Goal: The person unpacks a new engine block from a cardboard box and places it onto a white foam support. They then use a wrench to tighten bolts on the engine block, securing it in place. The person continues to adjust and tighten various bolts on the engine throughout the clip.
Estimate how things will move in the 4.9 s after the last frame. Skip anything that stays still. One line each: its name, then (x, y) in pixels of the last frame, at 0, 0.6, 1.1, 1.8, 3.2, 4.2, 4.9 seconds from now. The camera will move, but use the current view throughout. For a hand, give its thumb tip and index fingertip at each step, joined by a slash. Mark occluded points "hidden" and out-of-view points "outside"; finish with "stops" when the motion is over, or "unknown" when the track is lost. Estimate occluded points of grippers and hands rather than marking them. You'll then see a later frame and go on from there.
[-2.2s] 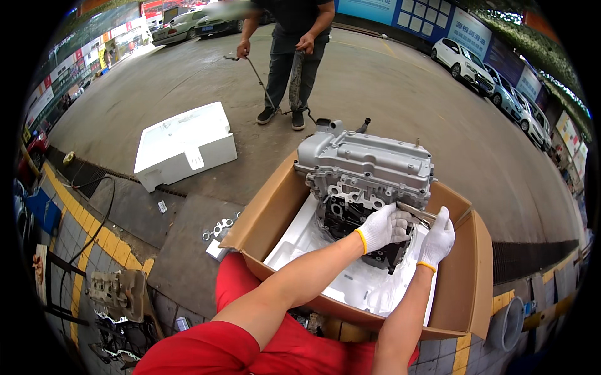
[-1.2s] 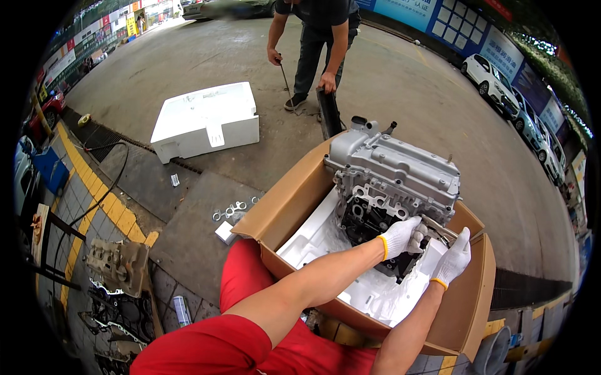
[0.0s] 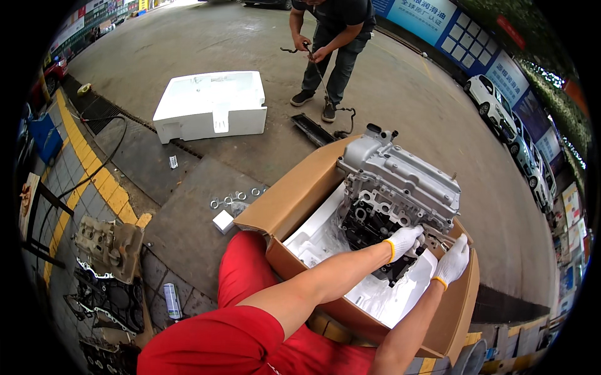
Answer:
right hand: (465, 234)/(456, 242) (464, 224)/(456, 236) (463, 243)/(448, 251) (466, 231)/(458, 240) (465, 235)/(456, 243) (462, 223)/(459, 233) (465, 241)/(468, 240)

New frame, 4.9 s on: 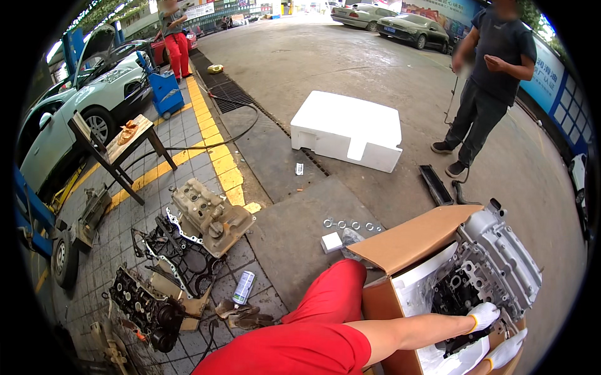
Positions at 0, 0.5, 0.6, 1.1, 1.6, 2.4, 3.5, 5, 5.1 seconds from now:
right hand: (523, 330)/(525, 331) (529, 320)/(526, 320) (528, 321)/(525, 323) (530, 317)/(519, 325) (526, 326)/(516, 330) (520, 332)/(508, 332) (518, 334)/(504, 334) (527, 325)/(511, 331) (526, 325)/(510, 331)

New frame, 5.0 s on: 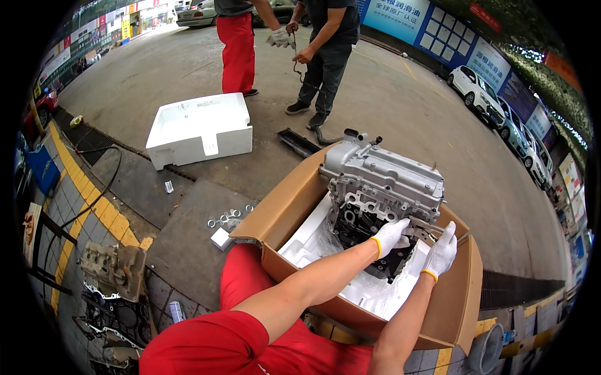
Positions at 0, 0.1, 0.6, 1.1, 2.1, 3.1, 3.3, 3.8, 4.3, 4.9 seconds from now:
left hand: (407, 218)/(411, 223) (406, 218)/(410, 223) (403, 218)/(410, 225) (398, 217)/(404, 222) (406, 220)/(409, 231) stops
right hand: (454, 222)/(442, 234) (453, 223)/(441, 235) (453, 231)/(447, 233) (456, 227)/(440, 236) (453, 235)/(442, 237) (453, 234)/(442, 238) (453, 238)/(443, 239) (455, 230)/(446, 235) (454, 230)/(446, 235) (455, 240)/(444, 244)

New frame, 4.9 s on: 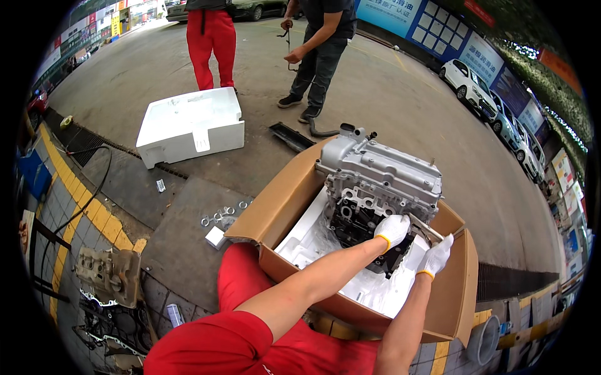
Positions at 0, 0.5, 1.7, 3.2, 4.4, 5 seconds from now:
metal locking pliers: (426, 232) (426, 229) (425, 226) (430, 246) (409, 244) (416, 244)
left hand: (407, 216)/(403, 227) (405, 214)/(401, 224) (404, 215)/(399, 224) (393, 211)/(398, 219) (386, 212)/(382, 211) (398, 210)/(403, 218)
right hand: (451, 234)/(440, 237) (452, 234)/(439, 235) (449, 227)/(444, 227) (461, 248)/(444, 245) (443, 229)/(427, 233) (452, 235)/(432, 239)

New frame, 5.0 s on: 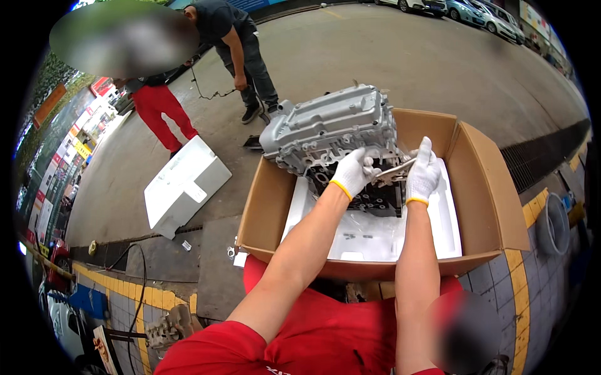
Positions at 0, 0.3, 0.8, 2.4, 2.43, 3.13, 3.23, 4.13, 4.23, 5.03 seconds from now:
metal locking pliers: (396, 170) (396, 174) (392, 176) (351, 219) (352, 219) (360, 229) (361, 228) (366, 182) (368, 184) (405, 167)
left hand: (364, 147)/(373, 152) (365, 150)/(372, 162) (364, 149)/(367, 161) (350, 222)/(344, 216) (351, 224)/(345, 217) (355, 234)/(356, 227) (354, 234)/(354, 226) (360, 192)/(359, 186) (359, 197)/(363, 185) (393, 176)/(381, 169)
right hand: (428, 139)/(413, 155) (420, 138)/(409, 156) (412, 141)/(405, 156) (367, 160)/(380, 164) (365, 160)/(379, 163) (367, 148)/(378, 155) (368, 148)/(376, 155) (396, 156)/(360, 193) (396, 155)/(366, 188) (420, 153)/(407, 161)

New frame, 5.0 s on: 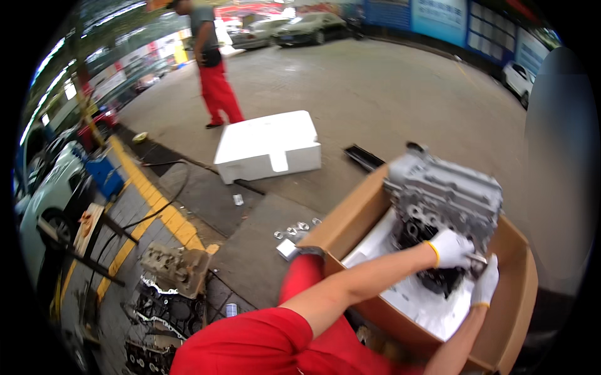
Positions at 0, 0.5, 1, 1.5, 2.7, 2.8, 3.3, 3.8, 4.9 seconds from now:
metal locking pliers: (477, 262) (480, 253) (484, 253) (487, 247) (481, 233) (480, 233) (485, 239) (480, 231) (488, 231)
left hand: (468, 264)/(462, 253) (456, 242)/(446, 238) (469, 238)/(466, 242) (473, 238)/(471, 240) (468, 236)/(459, 243) (468, 237)/(460, 244) (470, 235)/(466, 247) (464, 229)/(467, 240) (464, 240)/(463, 241)
right hand: (492, 256)/(479, 257) (509, 260)/(494, 258) (508, 259)/(496, 253) (514, 250)/(498, 247) (505, 221)/(493, 228) (504, 218)/(493, 224) (508, 232)/(498, 234) (499, 221)/(499, 212) (509, 216)/(508, 213)

